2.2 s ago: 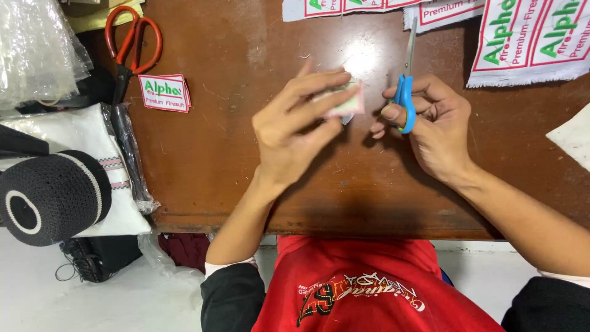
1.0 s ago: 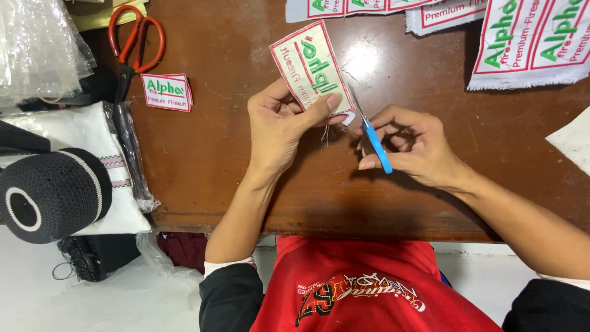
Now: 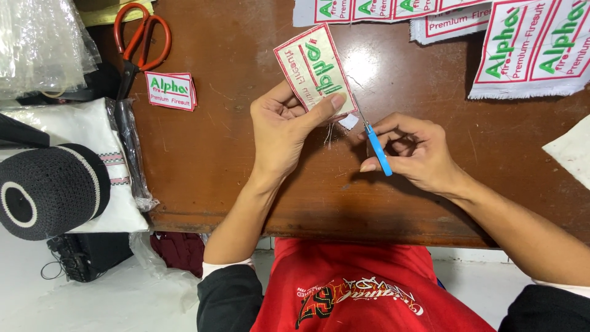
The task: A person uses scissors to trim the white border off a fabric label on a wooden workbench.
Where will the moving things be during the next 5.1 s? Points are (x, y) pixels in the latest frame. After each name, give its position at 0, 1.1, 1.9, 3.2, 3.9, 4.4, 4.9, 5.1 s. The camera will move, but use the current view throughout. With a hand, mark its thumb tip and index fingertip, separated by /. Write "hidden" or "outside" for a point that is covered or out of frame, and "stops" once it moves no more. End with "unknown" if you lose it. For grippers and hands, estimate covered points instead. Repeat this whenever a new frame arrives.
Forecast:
embroidered Alpha fabric label: (316, 75) (319, 75) (323, 78) (326, 87) stops
left hand: (345, 98)/(327, 79) (347, 100)/(329, 81) (351, 103)/(334, 83) (351, 101)/(339, 92) (355, 101)/(342, 91) (350, 98)/(339, 89) (359, 96)/(347, 90) (357, 97)/(345, 91)

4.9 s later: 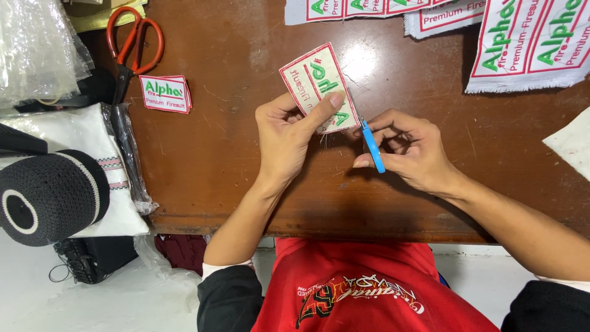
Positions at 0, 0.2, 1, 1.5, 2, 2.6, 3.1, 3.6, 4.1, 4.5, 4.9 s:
embroidered Alpha fabric label: (319, 89) (319, 88) (313, 84) (311, 82) (323, 100) (352, 106) (326, 100) (320, 101) stops
small blue-handled scissors: (366, 129) (367, 127) (364, 129) (372, 121) (391, 106) (400, 103) (376, 120) (367, 125) stops
left hand: (350, 96)/(339, 90) (348, 96)/(337, 90) (341, 91)/(332, 86) (338, 89)/(329, 82) (342, 108)/(342, 101) (318, 95)/(314, 51) (340, 96)/(335, 106) (340, 98)/(328, 97) stops
right hand: (354, 161)/(359, 133) (354, 157)/(361, 132) (355, 162)/(359, 135) (358, 152)/(365, 127) (373, 138)/(387, 117) (371, 137)/(390, 111) (361, 156)/(373, 126) (355, 150)/(368, 121) stops

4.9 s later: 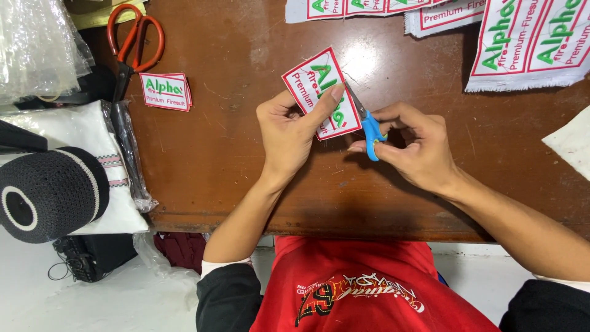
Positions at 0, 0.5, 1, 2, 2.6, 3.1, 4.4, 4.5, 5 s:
embroidered Alpha fabric label: (322, 94) (321, 94) (316, 86) (316, 88) (316, 87) (315, 86) (312, 85) (312, 82) (303, 75)
left hand: (341, 93)/(331, 94) (339, 91)/(331, 94) (337, 89)/(327, 86) (338, 91)/(325, 85) (337, 90)/(325, 84) (336, 89)/(323, 83) (335, 92)/(321, 83) (335, 92)/(320, 82) (332, 92)/(313, 76)

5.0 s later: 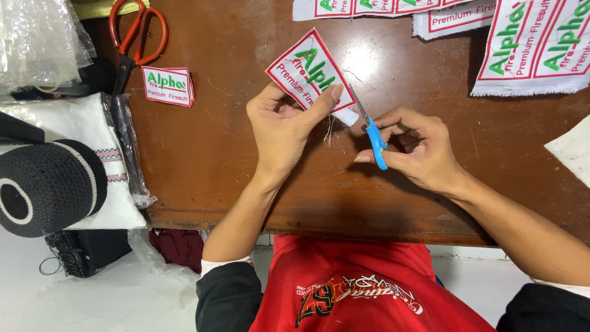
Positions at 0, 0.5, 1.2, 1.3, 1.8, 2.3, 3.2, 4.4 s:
embroidered Alpha fabric label: (311, 74) (309, 70) (331, 99) (337, 107) (345, 116) (343, 119) stops
small blue-handled scissors: (371, 126) (381, 113) (376, 121) (376, 123) (377, 121) (375, 124) stops
left hand: (339, 92)/(320, 75) (340, 92)/(319, 71) (341, 85)/(336, 80) (349, 92)/(340, 91) (347, 93)/(343, 84) stops
right hand: (360, 156)/(369, 129) (366, 143)/(374, 117) (365, 151)/(376, 121) (365, 152)/(374, 123) (367, 150)/(375, 121) (369, 150)/(374, 125) (366, 155)/(372, 129) (366, 158)/(372, 131)

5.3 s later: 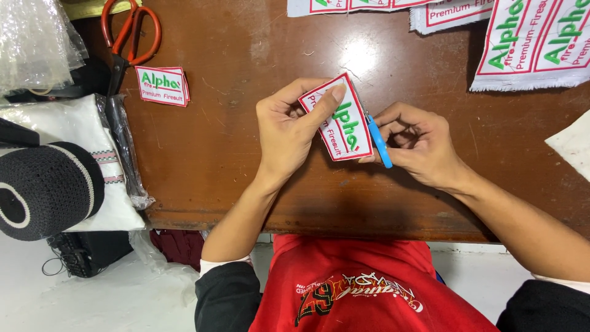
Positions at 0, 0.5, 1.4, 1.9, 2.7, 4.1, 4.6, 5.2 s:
embroidered Alpha fabric label: (337, 117) (337, 117) (337, 118) (334, 123) (325, 140) (344, 126) (360, 102) (362, 116)
small blue-handled scissors: (371, 124) (371, 124) (372, 119) (374, 119) (383, 132) (384, 111) (429, 77) (422, 77)
left hand: (341, 92)/(339, 84) (340, 92)/(338, 84) (341, 93)/(338, 85) (343, 96)/(338, 83) (341, 107)/(343, 106) (360, 108)/(354, 88) (347, 109)/(348, 80) (351, 118)/(362, 85)
right hand: (365, 156)/(370, 128) (365, 154)/(370, 128) (367, 149)/(373, 123) (366, 149)/(372, 122) (382, 169)/(384, 140) (367, 147)/(386, 121) (396, 105)/(421, 86) (390, 113)/(424, 88)

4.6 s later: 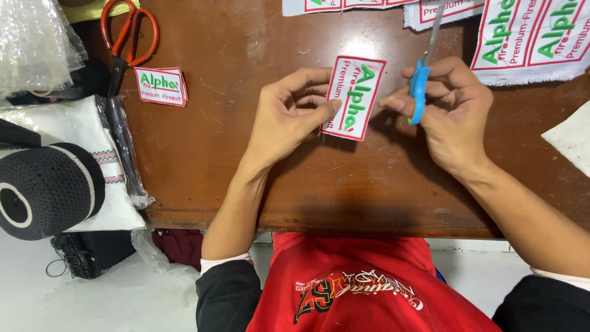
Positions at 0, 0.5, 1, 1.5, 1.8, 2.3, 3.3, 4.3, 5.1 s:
embroidered Alpha fabric label: (353, 98) (356, 112) (371, 85) (354, 124) (355, 125) (309, 119) (310, 111) (308, 119) (299, 119)
small blue-handled scissors: (422, 72) (416, 73) (438, 65) (411, 85) (402, 91) (390, 118) (383, 111) (386, 107) (372, 133)
left hand: (341, 105)/(341, 77) (345, 114)/(354, 81) (346, 106)/(336, 75) (348, 111)/(354, 98) (368, 115)/(373, 114) (333, 104)/(333, 114) (331, 92)/(326, 100) (325, 99)/(320, 102) (322, 110)/(319, 119)
right hand: (390, 101)/(414, 82) (385, 109)/(417, 83) (401, 91)/(439, 76) (382, 116)/(408, 90) (374, 121)/(403, 97) (389, 163)/(390, 130) (378, 146)/(382, 120) (383, 128)/(388, 82) (379, 170)/(363, 136)

